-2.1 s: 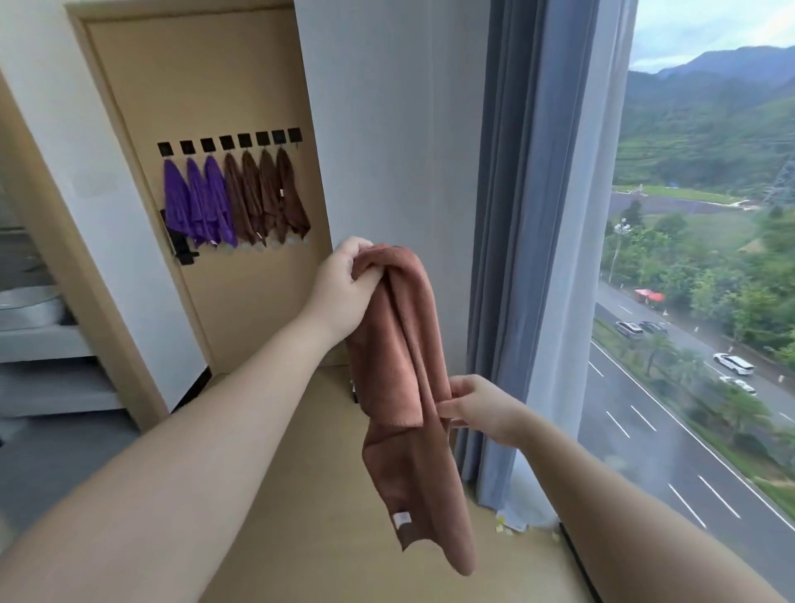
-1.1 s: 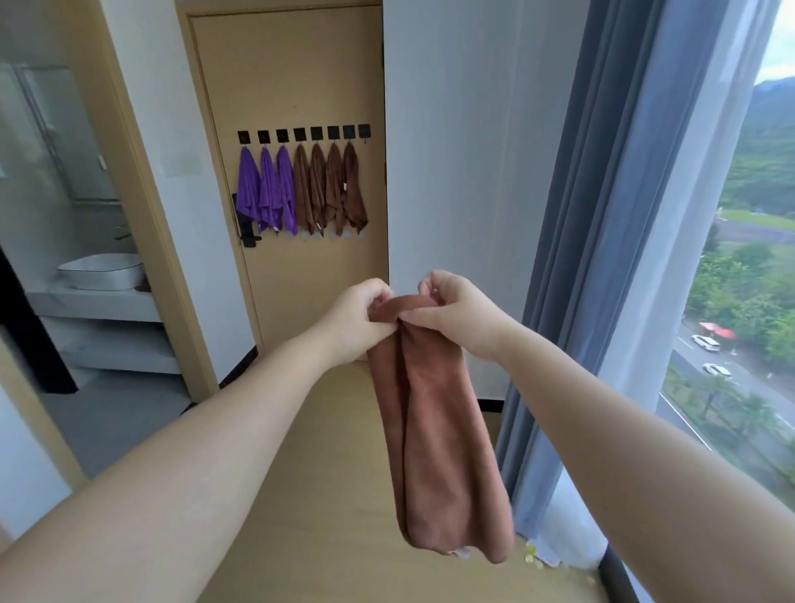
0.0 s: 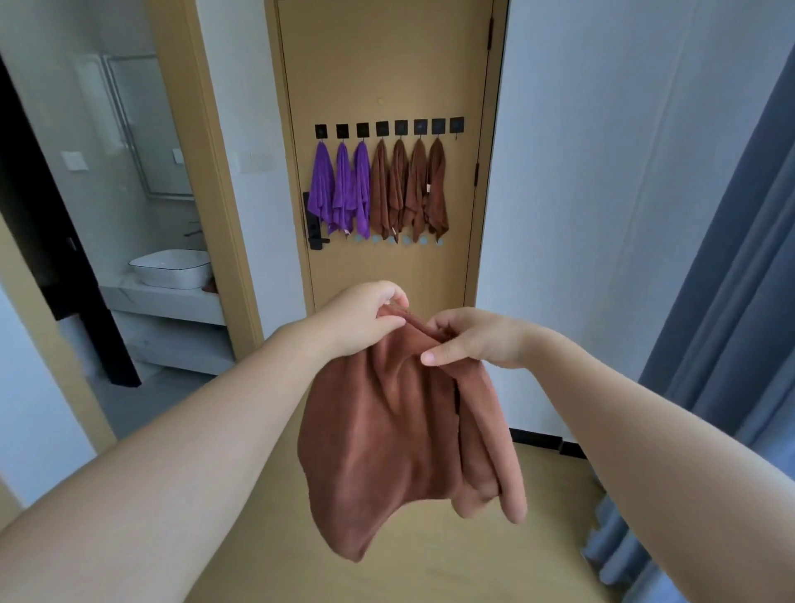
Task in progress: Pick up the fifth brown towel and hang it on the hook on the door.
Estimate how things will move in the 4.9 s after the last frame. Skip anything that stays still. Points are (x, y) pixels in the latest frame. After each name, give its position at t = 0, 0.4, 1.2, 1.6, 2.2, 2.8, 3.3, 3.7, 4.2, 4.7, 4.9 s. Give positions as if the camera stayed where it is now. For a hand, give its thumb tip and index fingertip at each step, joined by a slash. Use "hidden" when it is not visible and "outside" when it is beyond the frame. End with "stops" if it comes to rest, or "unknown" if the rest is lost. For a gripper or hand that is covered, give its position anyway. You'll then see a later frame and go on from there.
brown towel: (397, 423) (421, 345) (402, 280) (397, 239) (432, 205) (437, 183) (435, 168) (443, 165) (448, 170) (442, 179) (447, 181)
left hand: (404, 317)/(408, 309) (414, 262)/(411, 261) (412, 216)/(414, 218) (402, 190)/(400, 198) (423, 169)/(420, 177) (434, 151)/(435, 152) (440, 139)/(445, 136) (444, 132)/(450, 126) (448, 139)/(453, 141) (444, 155)/(454, 151) (439, 163)/(447, 159)
right hand: (416, 360)/(422, 355) (433, 271)/(439, 270) (415, 235)/(414, 233) (417, 202)/(408, 202) (440, 174)/(434, 174) (453, 153)/(449, 151) (457, 141)/(455, 137) (462, 134)/(460, 127) (465, 141)/(463, 137) (442, 165)/(453, 153) (457, 168)/(462, 160)

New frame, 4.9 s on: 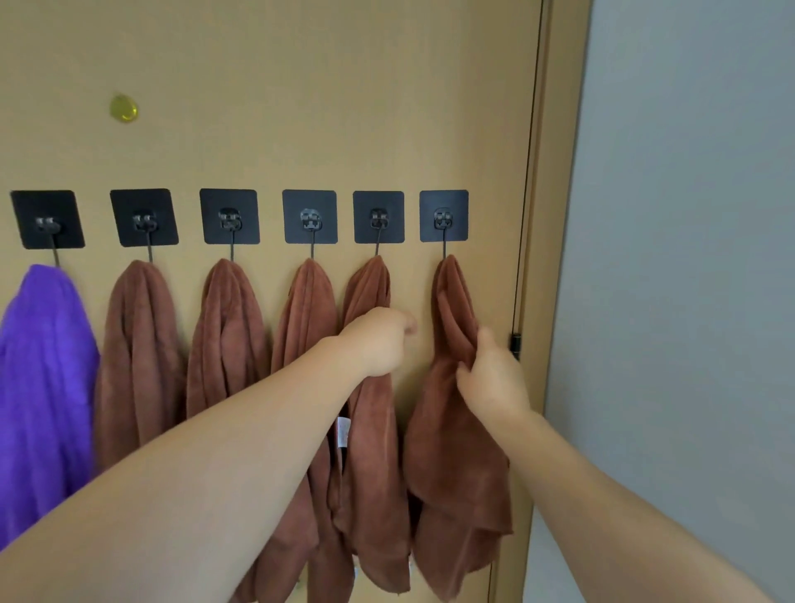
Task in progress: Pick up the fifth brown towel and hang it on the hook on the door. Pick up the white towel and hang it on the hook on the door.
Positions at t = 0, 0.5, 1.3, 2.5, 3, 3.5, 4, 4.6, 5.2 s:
brown towel: (455, 435) (429, 435) (423, 470) hidden hidden hidden hidden hidden hidden
left hand: (394, 341)/(415, 322) (394, 356)/(409, 356) (453, 399)/(477, 396) unknown
right hand: (464, 357)/(472, 328) (436, 393)/(460, 344) (558, 460)/(575, 435) unknown

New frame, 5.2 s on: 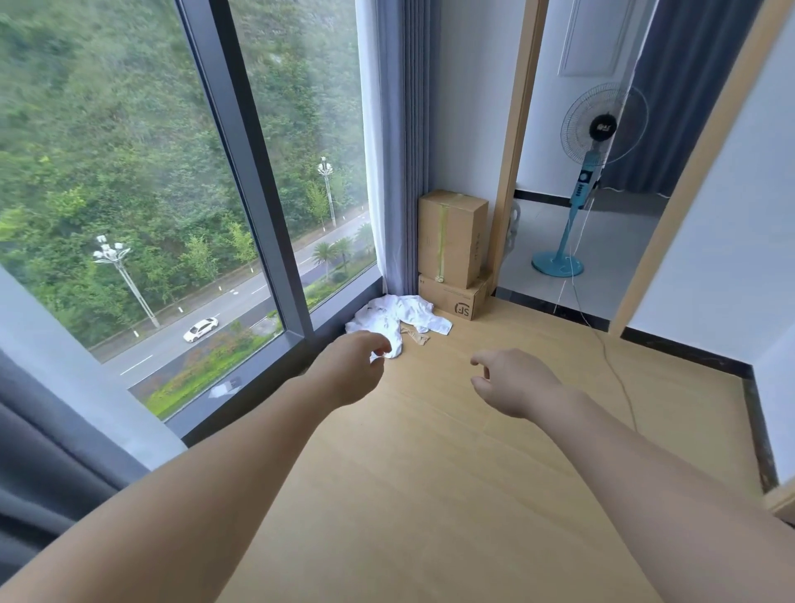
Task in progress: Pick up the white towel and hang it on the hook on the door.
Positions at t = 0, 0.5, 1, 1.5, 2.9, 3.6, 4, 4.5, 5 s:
left hand: (379, 355)/(389, 348) (446, 299)/(451, 293) (430, 269)/(436, 268) (408, 236)/(415, 237) (405, 199)/(408, 200) (388, 221)/(388, 223) (403, 256)/(403, 258) (405, 304)/(404, 305) (404, 320)/(405, 319)
right hand: (474, 371)/(470, 356) (521, 294)/(512, 288) (490, 265)/(483, 264) (458, 237)/(456, 242) (439, 203)/(438, 206) (420, 223)/(418, 228) (428, 256)/(427, 261) (427, 301)/(425, 304) (423, 309)/(423, 309)

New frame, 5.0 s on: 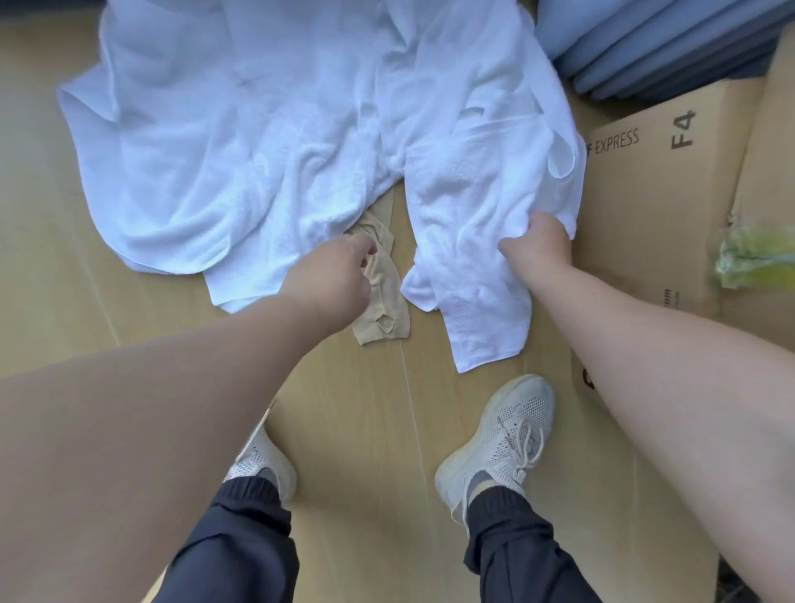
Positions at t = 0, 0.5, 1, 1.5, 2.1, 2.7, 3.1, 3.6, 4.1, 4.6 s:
white towel: (478, 236) (512, 202) hidden hidden hidden hidden hidden hidden hidden hidden
left hand: (348, 270)/(372, 247) (317, 248)/(361, 198) unknown
right hand: (507, 242)/(514, 231) (622, 115)/(611, 136) unknown

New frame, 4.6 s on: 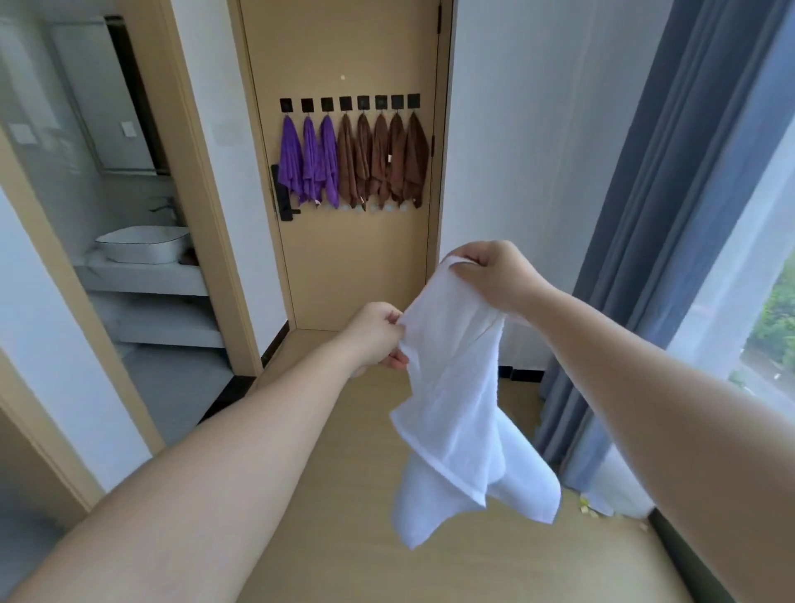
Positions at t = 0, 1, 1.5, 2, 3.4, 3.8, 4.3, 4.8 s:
white towel: (457, 398) (351, 297) (315, 282) (280, 261) (294, 231) (290, 225) (311, 233) (317, 230)
left hand: (400, 326)/(410, 333) (330, 233)/(341, 238) (296, 232)/(300, 237) (268, 232)/(262, 233) (285, 211)/(286, 215) (287, 213)/(287, 212) (303, 224)/(308, 224) (312, 226)/(316, 219)
right hand: (463, 262)/(442, 266) (349, 247)/(341, 246) (316, 236)/(317, 241) (288, 236)/(289, 237) (308, 210)/(306, 214) (312, 216)/(307, 216) (324, 225)/(321, 225) (324, 226)/(325, 220)

